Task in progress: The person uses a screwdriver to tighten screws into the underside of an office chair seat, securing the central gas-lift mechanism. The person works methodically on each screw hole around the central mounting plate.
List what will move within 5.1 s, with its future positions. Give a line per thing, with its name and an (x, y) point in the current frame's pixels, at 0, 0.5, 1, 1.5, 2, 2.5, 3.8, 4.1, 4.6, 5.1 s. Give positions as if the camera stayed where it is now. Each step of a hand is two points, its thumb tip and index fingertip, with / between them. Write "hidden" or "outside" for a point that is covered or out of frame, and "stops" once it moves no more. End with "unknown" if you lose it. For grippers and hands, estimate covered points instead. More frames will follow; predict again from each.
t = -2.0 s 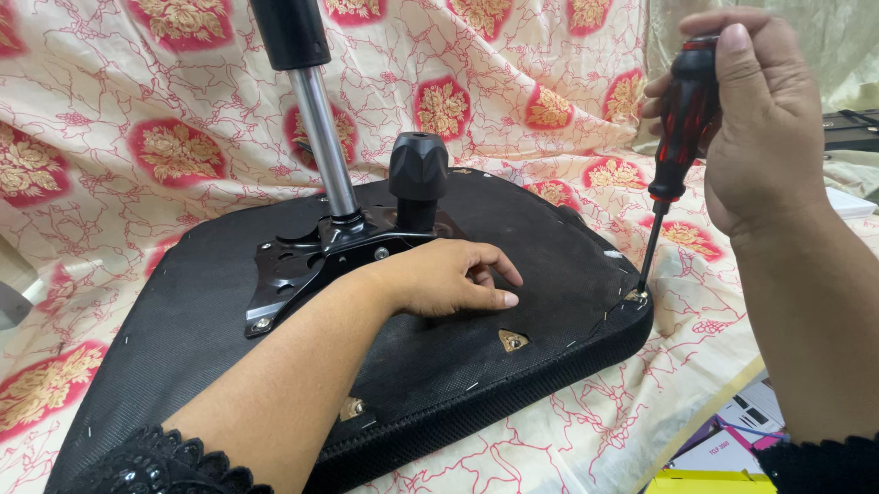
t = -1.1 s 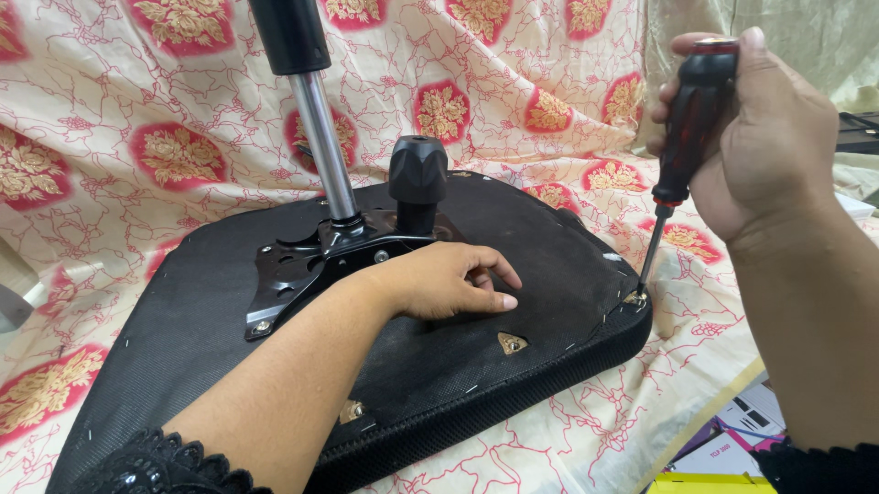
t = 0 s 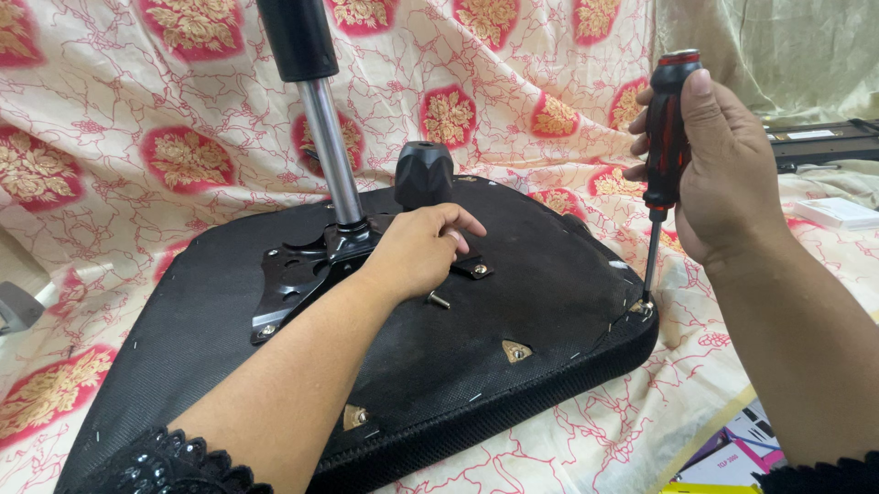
red and black screwdriver: (663, 176) (653, 176) (672, 177) (681, 178) (683, 175) (674, 175) (669, 176) (679, 176) (658, 173) (660, 172)
left hand: (450, 238)/(474, 235) (463, 245)/(476, 243) (470, 253)/(477, 246) (472, 253)/(478, 244) (476, 253)/(479, 245) (478, 257)/(480, 250) (479, 261)/(481, 254) stops
right hand: (706, 85)/(659, 101) (689, 70)/(650, 95) (698, 77)/(699, 97) (716, 74)/(731, 46) (721, 63)/(718, 37) (713, 65)/(677, 70) (711, 58)/(686, 71) (765, 50)/(716, 76) (682, 92)/(652, 96) (696, 88)/(667, 101)

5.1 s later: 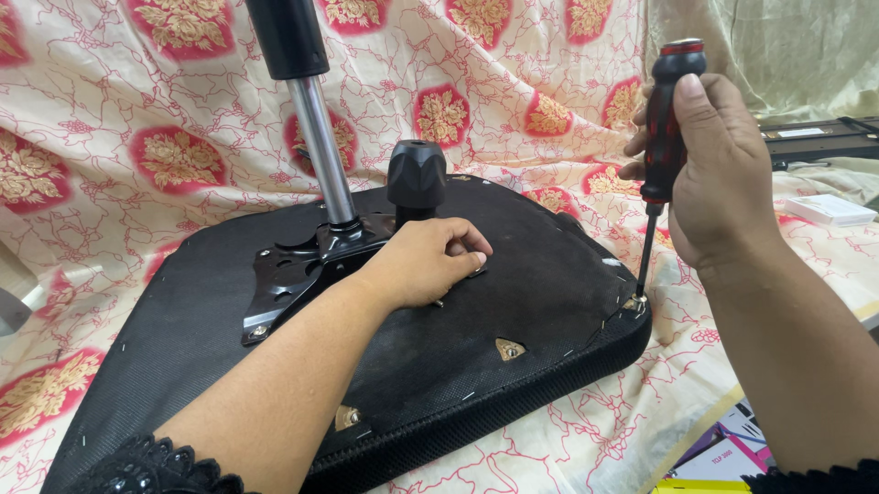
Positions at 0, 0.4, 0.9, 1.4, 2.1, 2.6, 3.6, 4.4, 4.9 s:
right hand: (697, 83)/(667, 96) (702, 76)/(701, 95) (755, 79)/(680, 111) (729, 77)/(653, 107) (731, 73)/(641, 105) (710, 82)/(644, 118) (720, 96)/(677, 134) (662, 104)/(669, 127) (725, 86)/(658, 120)

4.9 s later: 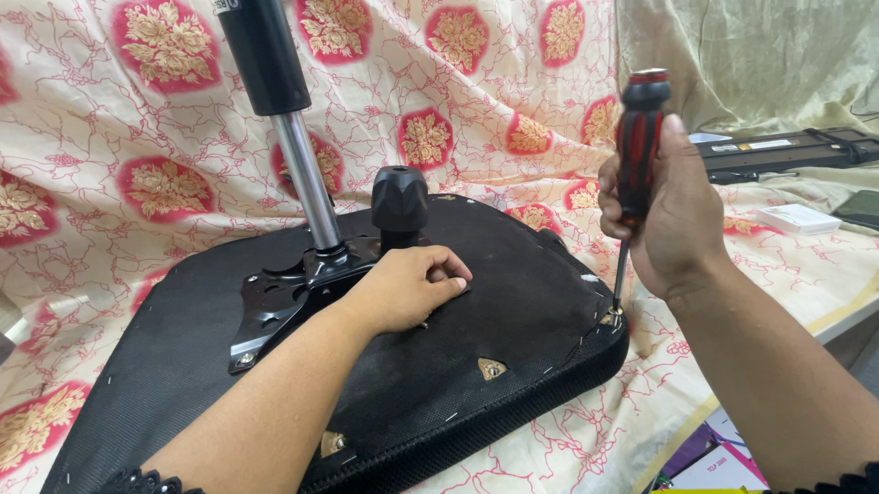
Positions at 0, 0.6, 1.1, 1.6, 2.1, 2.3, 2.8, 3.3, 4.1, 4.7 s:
red and black screwdriver: (635, 192) (636, 188) (620, 195) (647, 188) (642, 182) (659, 185) (637, 184) (644, 186) (628, 187) (651, 184)
right hand: (683, 113)/(625, 144) (672, 113)/(668, 77) (599, 101)/(624, 70) (647, 50)/(641, 81) (688, 29)/(655, 62) (730, 4)/(703, 67) (646, 71)/(654, 80) (650, 86)/(686, 76) (621, 105)/(653, 109) (710, 86)/(650, 117)

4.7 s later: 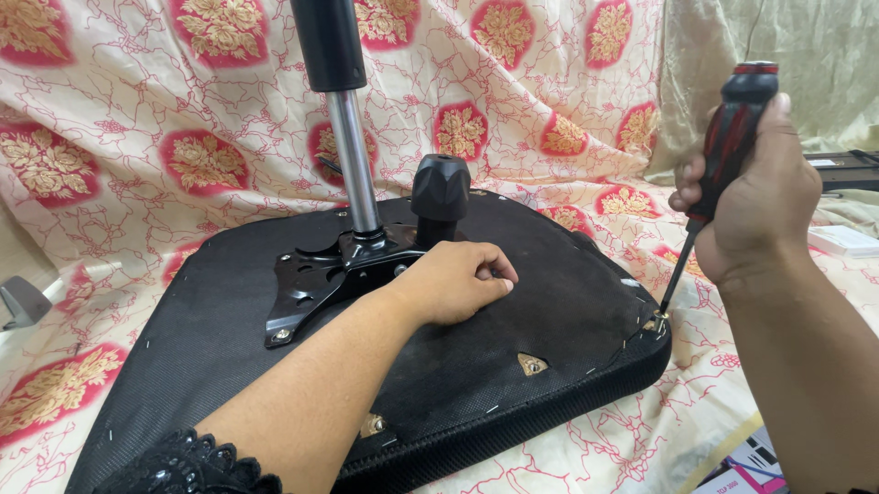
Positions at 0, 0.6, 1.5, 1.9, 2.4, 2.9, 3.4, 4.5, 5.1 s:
red and black screwdriver: (711, 189) (706, 189) (691, 192) (689, 190) (677, 187) (685, 186) (691, 186) (702, 186) (683, 187)
right hand: (788, 94)/(717, 122) (770, 107)/(700, 109) (745, 114)/(693, 146) (728, 130)/(662, 163) (704, 144)/(664, 165) (701, 144)/(673, 157) (711, 152)/(673, 168) (737, 142)/(688, 167) (741, 153)/(687, 166)

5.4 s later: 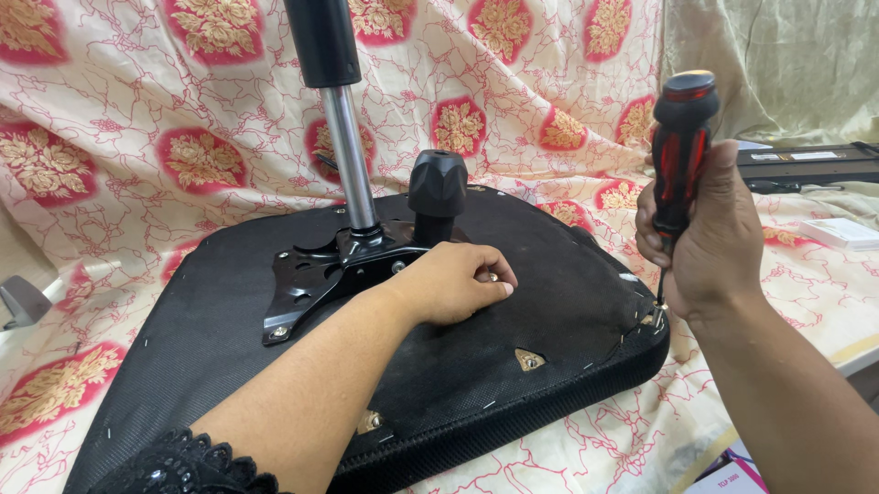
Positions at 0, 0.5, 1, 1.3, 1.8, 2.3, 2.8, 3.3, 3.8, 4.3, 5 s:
red and black screwdriver: (673, 196) (748, 169) (668, 231) (664, 242) (672, 280) (715, 303) (711, 308) (708, 309) (713, 309) (713, 306) (704, 302)
right hand: (742, 149)/(665, 162) (828, 136)/(734, 168) (655, 241)/(674, 232) (649, 249)/(671, 228) (643, 272)/(644, 275) (657, 321)/(660, 283) (655, 325)/(654, 274) (658, 317)/(649, 274) (661, 316)/(647, 273) (662, 316)/(652, 276) (653, 315)/(644, 273)

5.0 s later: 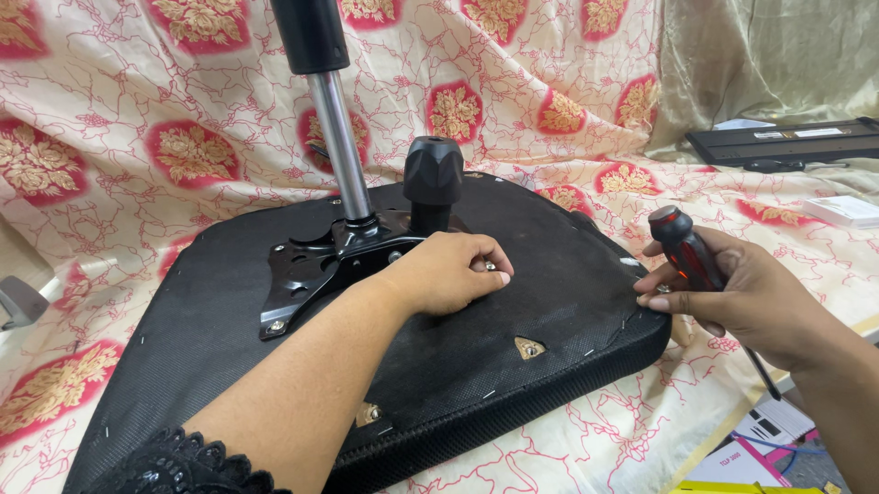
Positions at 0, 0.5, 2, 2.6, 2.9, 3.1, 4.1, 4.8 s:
red and black screwdriver: (709, 287) (700, 308) (714, 295) (715, 295) (723, 293) (721, 298) (736, 297) (486, 264)
silver screw: (662, 291) (661, 295) (668, 292) (666, 290) (669, 291) (664, 292) (682, 274) (443, 290)
left hand: (505, 282)/(503, 275) (506, 280)/(504, 275) (507, 283)/(505, 277) (507, 283)/(505, 276) (508, 285)/(506, 278) (506, 285)/(504, 278) (505, 284)/(503, 279) (434, 222)/(433, 216)
right hand: (657, 301)/(648, 259) (644, 318)/(647, 258) (653, 300)/(657, 260) (655, 300)/(656, 260) (668, 306)/(649, 262) (650, 312)/(662, 256) (672, 291)/(662, 249) (451, 299)/(455, 263)

